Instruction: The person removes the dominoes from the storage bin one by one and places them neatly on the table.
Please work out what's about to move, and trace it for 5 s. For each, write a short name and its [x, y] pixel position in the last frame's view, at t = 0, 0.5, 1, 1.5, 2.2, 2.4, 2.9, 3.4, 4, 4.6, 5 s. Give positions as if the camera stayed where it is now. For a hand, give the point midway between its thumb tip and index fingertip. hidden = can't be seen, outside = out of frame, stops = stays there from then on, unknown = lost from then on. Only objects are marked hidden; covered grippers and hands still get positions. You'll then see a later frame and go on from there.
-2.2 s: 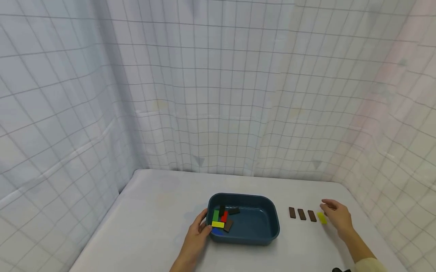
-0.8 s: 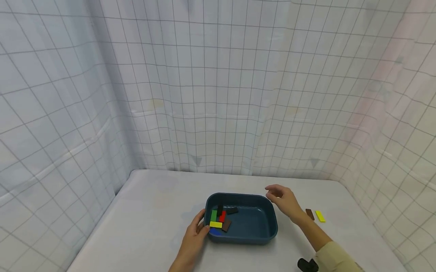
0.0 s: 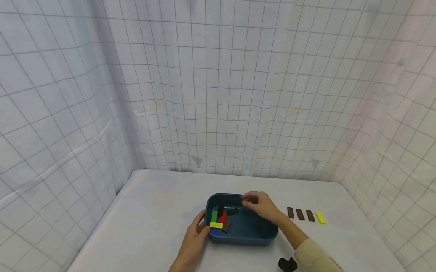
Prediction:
black domino: [232, 212] [232, 212] [234, 214] [234, 207] [240, 196] [245, 195] [267, 197] [288, 208] [294, 226] [295, 230] [295, 231]
right hand: [235, 201] [227, 209] [227, 214] [226, 210] [231, 197] [237, 195] [259, 199] [279, 209] [286, 225] stops

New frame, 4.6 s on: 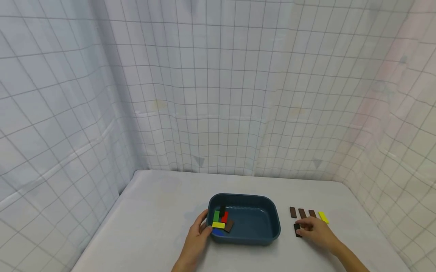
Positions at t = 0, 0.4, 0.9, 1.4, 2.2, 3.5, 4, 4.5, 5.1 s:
brown domino: [229, 225] [229, 225] [229, 225] [229, 225] [229, 225] [229, 223] [229, 223] [227, 216] [231, 211]
right hand: [288, 227] [287, 224] [278, 213] [262, 208] [243, 209] [223, 222] [223, 224] [223, 216] [226, 207]

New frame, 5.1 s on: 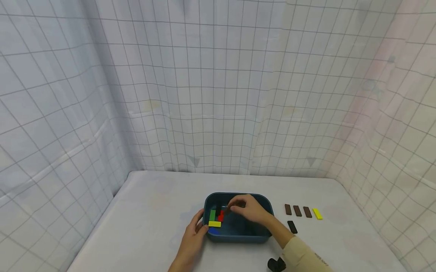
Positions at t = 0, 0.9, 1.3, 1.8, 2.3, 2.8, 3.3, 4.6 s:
brown domino: [227, 210] [247, 207] [257, 208] [273, 211] [291, 216] [302, 225] [304, 230] [305, 230]
right hand: [222, 207] [241, 203] [251, 202] [265, 205] [282, 210] [293, 220] [294, 225] [283, 212]

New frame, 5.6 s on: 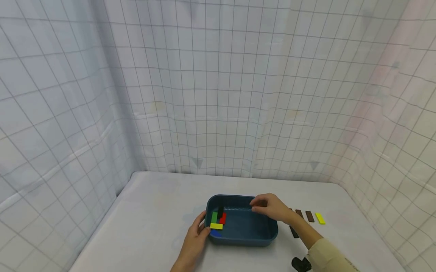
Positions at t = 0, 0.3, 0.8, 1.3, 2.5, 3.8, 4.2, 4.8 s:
red domino: [223, 219] [223, 219] [223, 219] [223, 218] [229, 213] [254, 204] [265, 204] [287, 211]
right hand: [244, 207] [232, 209] [221, 212] [216, 216] [221, 209] [246, 200] [257, 200] [278, 206]

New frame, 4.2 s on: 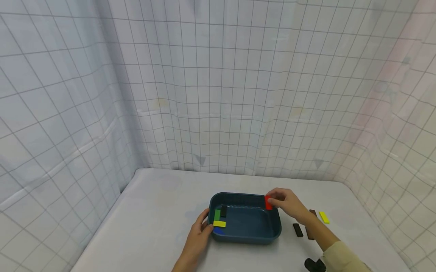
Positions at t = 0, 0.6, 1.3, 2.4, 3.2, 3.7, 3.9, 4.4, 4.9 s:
red domino: [268, 202] [291, 210] [317, 227] [322, 237] stops
right hand: [260, 198] [282, 205] [307, 222] [310, 228] [286, 210] [261, 204] [258, 203] [244, 203] [225, 205]

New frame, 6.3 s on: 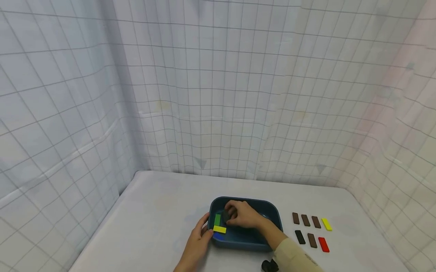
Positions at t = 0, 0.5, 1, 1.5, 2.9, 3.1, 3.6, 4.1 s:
black domino: [225, 215] [227, 208] [233, 201] [245, 201] [301, 220] [310, 223] [330, 236] [335, 243]
right hand: [218, 216] [219, 210] [226, 201] [238, 200] [294, 218] [302, 222] [322, 235] [326, 242]

